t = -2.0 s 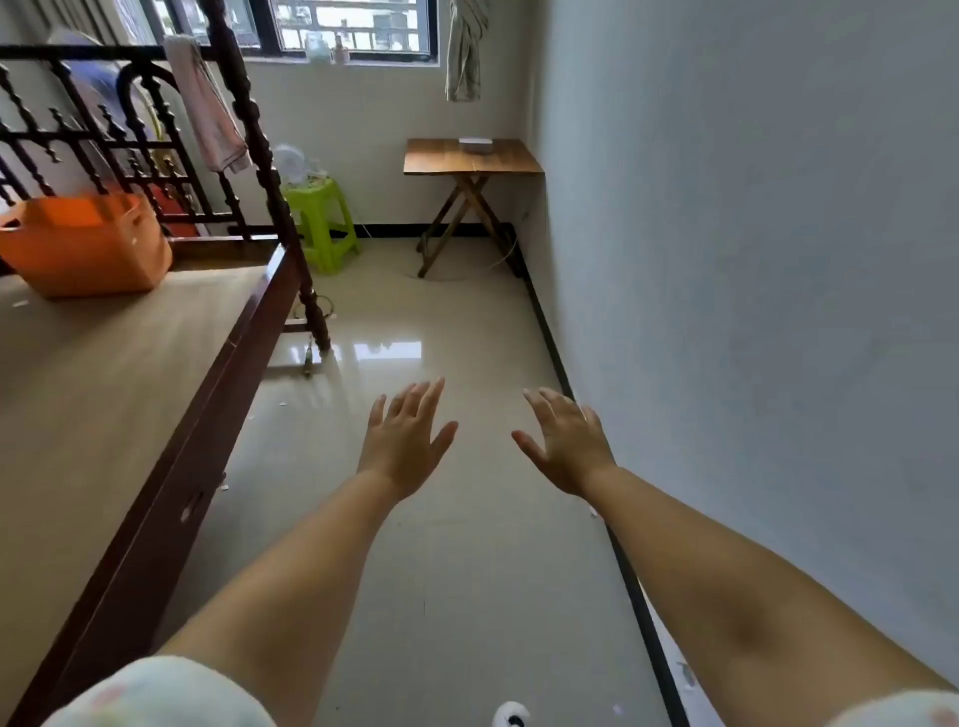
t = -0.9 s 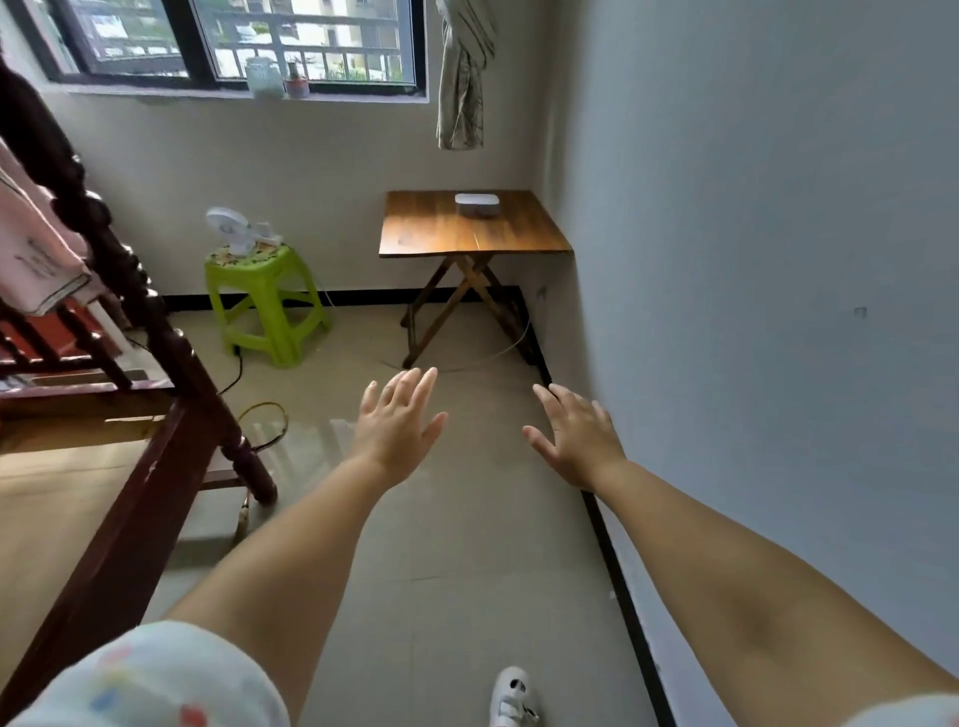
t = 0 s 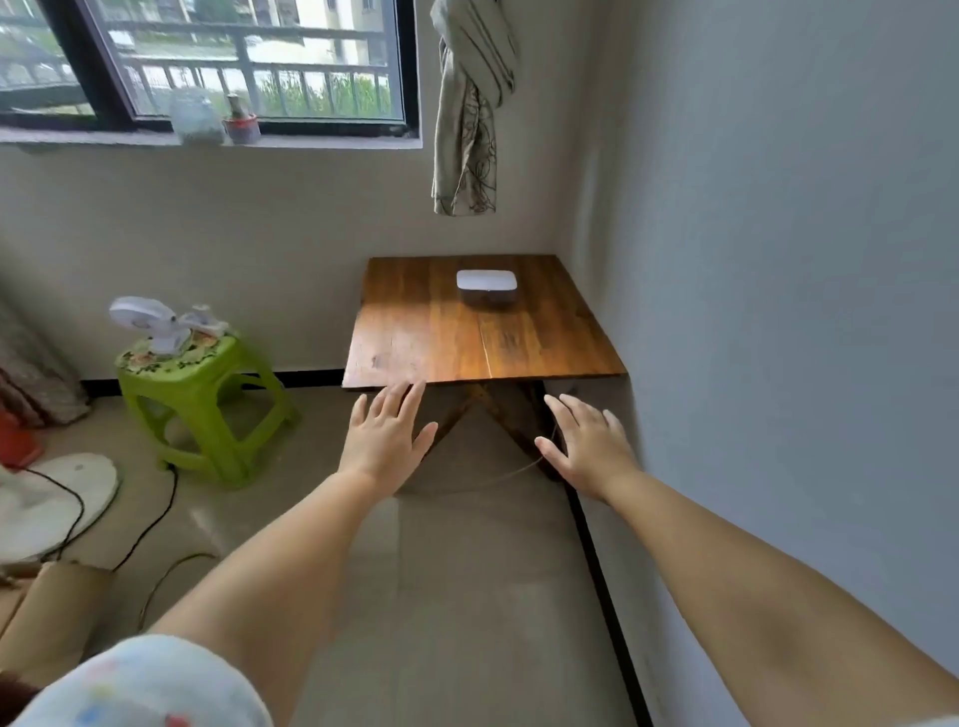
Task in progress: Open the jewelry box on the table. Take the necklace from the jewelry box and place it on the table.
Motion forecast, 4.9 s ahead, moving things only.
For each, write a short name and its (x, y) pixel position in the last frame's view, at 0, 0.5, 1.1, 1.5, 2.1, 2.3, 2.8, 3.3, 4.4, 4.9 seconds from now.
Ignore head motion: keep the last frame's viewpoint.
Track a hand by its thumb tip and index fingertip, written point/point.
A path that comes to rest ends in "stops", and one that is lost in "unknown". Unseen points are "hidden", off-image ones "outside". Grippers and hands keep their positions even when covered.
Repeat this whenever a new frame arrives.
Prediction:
thick silver necklace with oval pendant: hidden hidden hidden hidden hidden (468, 272) (468, 272) (462, 283) (459, 253) (430, 281)
left hand: (430, 418)/(417, 374) (468, 301)/(458, 277) (455, 273)/(448, 261) (462, 272)/(450, 271) (459, 280)/(457, 282) (464, 285)/(457, 279) (467, 291)/(461, 280) (466, 289)/(461, 279) (462, 268)/(470, 263) (414, 275)/(412, 281)
right hand: (541, 434)/(550, 394) (540, 309)/(546, 290) (509, 274)/(516, 265) (489, 287)/(489, 274) (490, 276)/(485, 269) (505, 240)/(503, 241) (506, 260)/(508, 256) (468, 283)/(468, 284) (459, 244)/(449, 240) (448, 289)/(444, 296)

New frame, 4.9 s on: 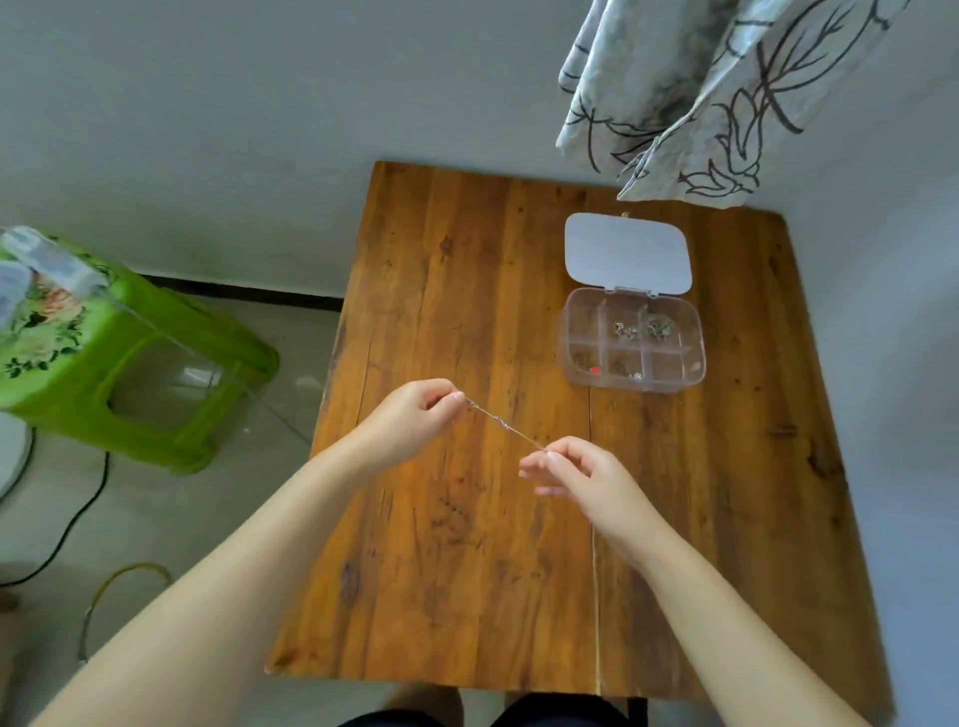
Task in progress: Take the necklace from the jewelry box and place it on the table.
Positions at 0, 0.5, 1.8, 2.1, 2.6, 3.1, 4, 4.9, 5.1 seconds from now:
thick silver necklace with oval pendant: (502, 423) (477, 474) (443, 504) (424, 458) stops
silver necklace with butterfly pendant: (625, 330) (625, 330) (625, 330) (625, 330) (621, 331) (628, 328) (567, 473) (512, 502) (523, 510)
left hand: (463, 391)/(455, 426) (438, 422)/(425, 448) (454, 428)/(447, 418) (487, 413)/(483, 390) (582, 374)/(571, 362) (585, 373)/(576, 356) (554, 409)/(524, 424) (518, 424)/(519, 403) (535, 404)/(545, 373)
right hand: (546, 455)/(531, 470) (513, 515)/(503, 502) (432, 561)/(432, 568) (542, 485)/(532, 487) (626, 313)/(623, 312) (633, 319)/(629, 315) (575, 508)/(571, 514) (517, 544)/(525, 585) (632, 440)/(625, 465)

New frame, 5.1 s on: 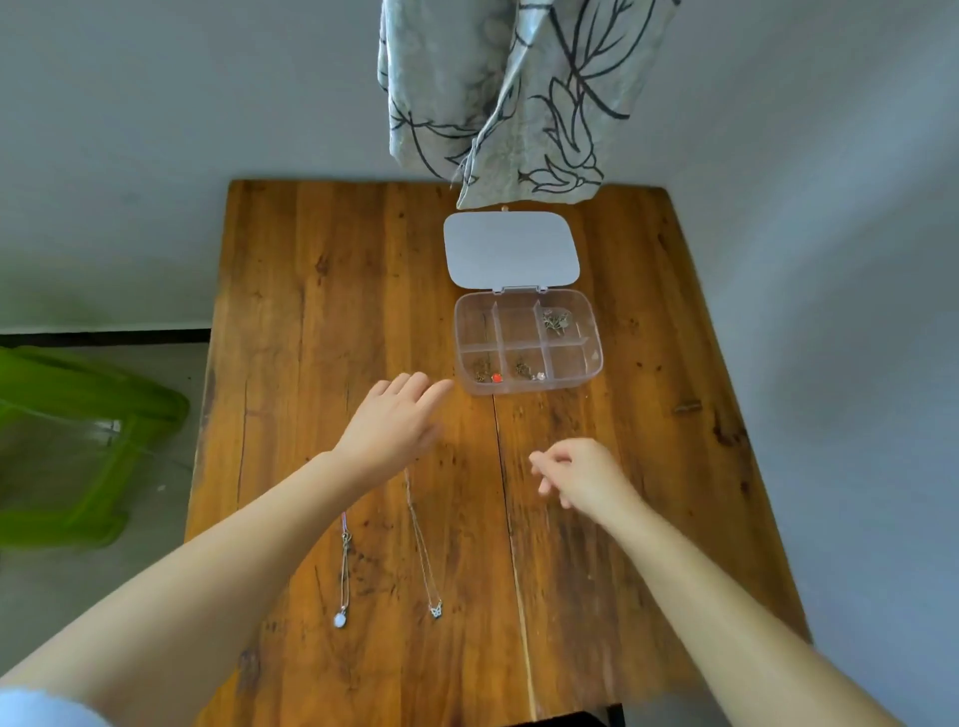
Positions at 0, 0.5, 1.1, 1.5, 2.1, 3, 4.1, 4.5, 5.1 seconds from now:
silver necklace with round white pendant: (556, 321) (548, 318) (560, 317) (586, 308) (487, 520) stops
left hand: (433, 428)/(439, 393) (472, 389)/(464, 387) (485, 382)/(475, 367) (573, 325)/(575, 358) (471, 421)/(446, 435) (466, 392)/(466, 352) (476, 382)/(472, 375) stops
right hand: (534, 450)/(531, 476) (580, 324)/(568, 323) (575, 306)/(563, 311) (612, 292)/(609, 307) (508, 616)/(498, 642) (552, 405)/(539, 413) (509, 377)/(498, 380) stops

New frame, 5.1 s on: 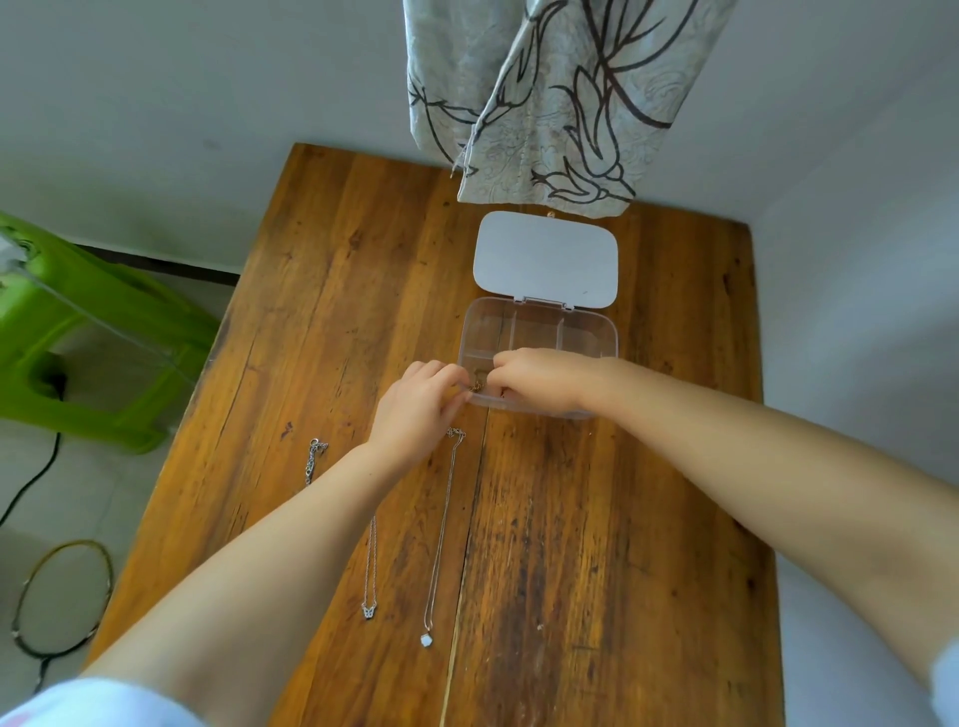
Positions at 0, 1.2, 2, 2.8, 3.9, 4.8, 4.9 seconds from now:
gold necklace with red pendant: (481, 382) (548, 514) (542, 586) stops
gold necklace with white flower pendant: (534, 392) (534, 392) (534, 392) (534, 392) (534, 394) (678, 458) (683, 502)
left hand: (468, 388)/(466, 381) (543, 434)/(512, 461) (553, 491)/(552, 471) (489, 400)/(489, 398) (496, 395)/(492, 398) (654, 411)/(617, 446) (680, 436)/(644, 464)
right hand: (506, 394)/(499, 399) (566, 585)/(554, 572) (536, 646)/(545, 659) (545, 375)/(539, 375) (529, 390)/(517, 389) (711, 490)/(689, 479) (693, 547)/(680, 538)

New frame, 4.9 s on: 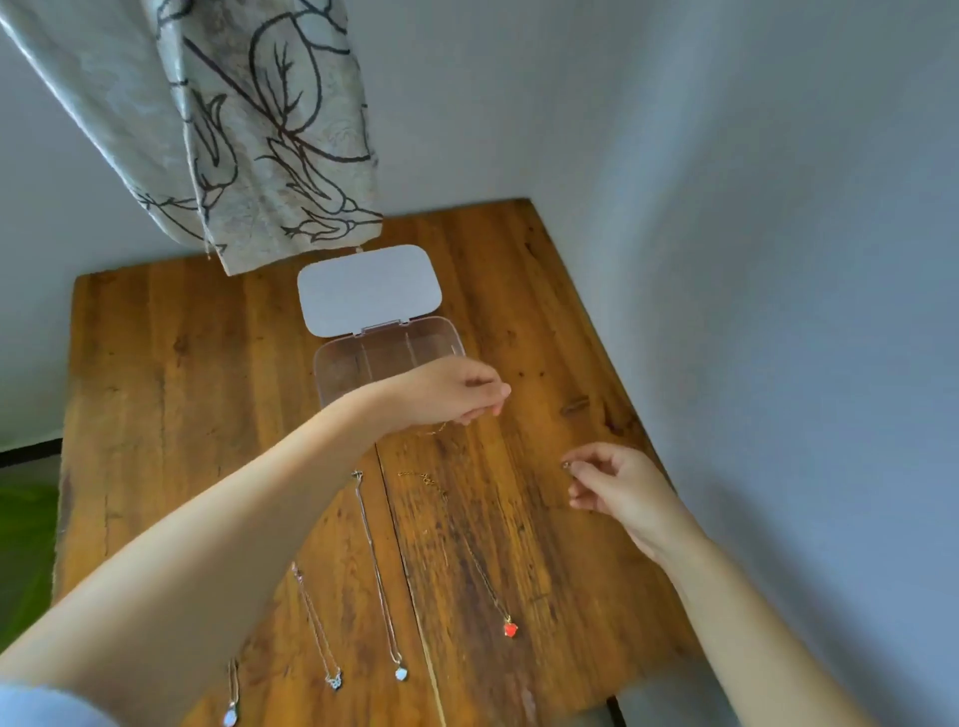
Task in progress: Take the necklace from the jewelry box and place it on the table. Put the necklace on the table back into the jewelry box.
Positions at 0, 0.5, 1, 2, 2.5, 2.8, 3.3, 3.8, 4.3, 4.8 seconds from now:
thick silver necklace with oval pendant: (232, 697) (232, 697) (232, 697) (232, 697) (211, 657) (255, 521) (352, 344) (347, 380) stops
silver necklace with butterfly pendant: (316, 630) (316, 630) (316, 630) (316, 630) (316, 630) (316, 630) (316, 630) (316, 630) (311, 604) (274, 557)
gold necklace with white flower pendant: (539, 435) (581, 521) (580, 522) hidden hidden hidden (606, 578) stops
left hand: (510, 385)/(492, 420) (560, 439)/(538, 448) (552, 431)/(551, 407) (232, 716)/(213, 696) (213, 690)/(206, 701) (225, 544)/(214, 553) (328, 366)/(330, 363) (318, 402)/(316, 393) (345, 680)/(322, 679) (285, 622)/(280, 632)
right hand: (570, 466)/(557, 464) (611, 587)/(607, 591) (618, 580)/(618, 589) (225, 593)/(216, 585) (224, 614)/(229, 607) (285, 505)/(278, 508) (364, 324)/(354, 331) (352, 354)/(342, 359) (300, 543)/(276, 542) (282, 527)/(277, 541)

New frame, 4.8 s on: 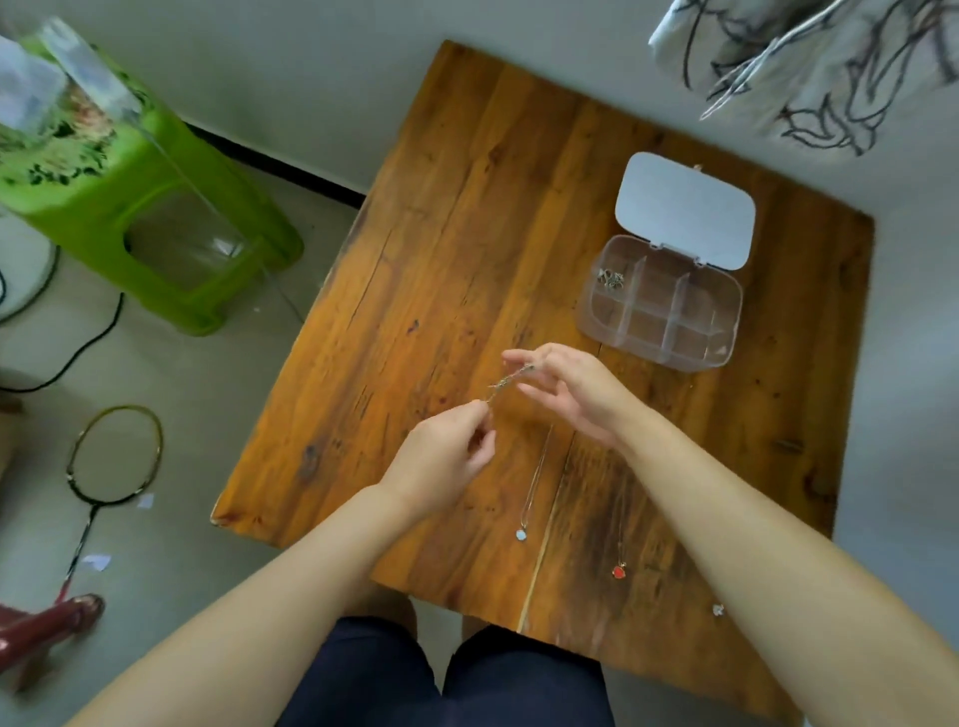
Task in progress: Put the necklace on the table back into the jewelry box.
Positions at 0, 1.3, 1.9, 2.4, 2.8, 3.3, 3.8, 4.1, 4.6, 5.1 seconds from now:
silver necklace with butterfly pendant: (506, 381) (649, 298) stops
gold necklace with red pendant: (620, 525) (620, 525) (638, 470) (689, 355) (624, 313) (628, 321) (632, 329) (632, 329) hidden hidden
gold necklace with white flower pendant: (718, 604) (718, 604) (718, 604) (718, 604) (718, 604) (718, 604) (720, 496) (740, 491) (725, 363) (660, 333)
left hand: (490, 435)/(484, 439) (649, 387)/(659, 379) (651, 434)/(648, 430) (625, 285)/(628, 290) (601, 293)/(601, 299) (704, 349)/(706, 348) (732, 432)/(762, 437) (767, 464)/(767, 465) (665, 317)/(669, 319) (640, 317)/(643, 322)
right hand: (526, 363)/(528, 371) (710, 430)/(695, 422) (624, 460)/(645, 436) (735, 376)/(721, 367) (642, 301)/(630, 306) (811, 425)/(794, 419) (724, 548)/(730, 540) (741, 498)/(773, 477) (792, 404)/(772, 398) (686, 324)/(671, 323)

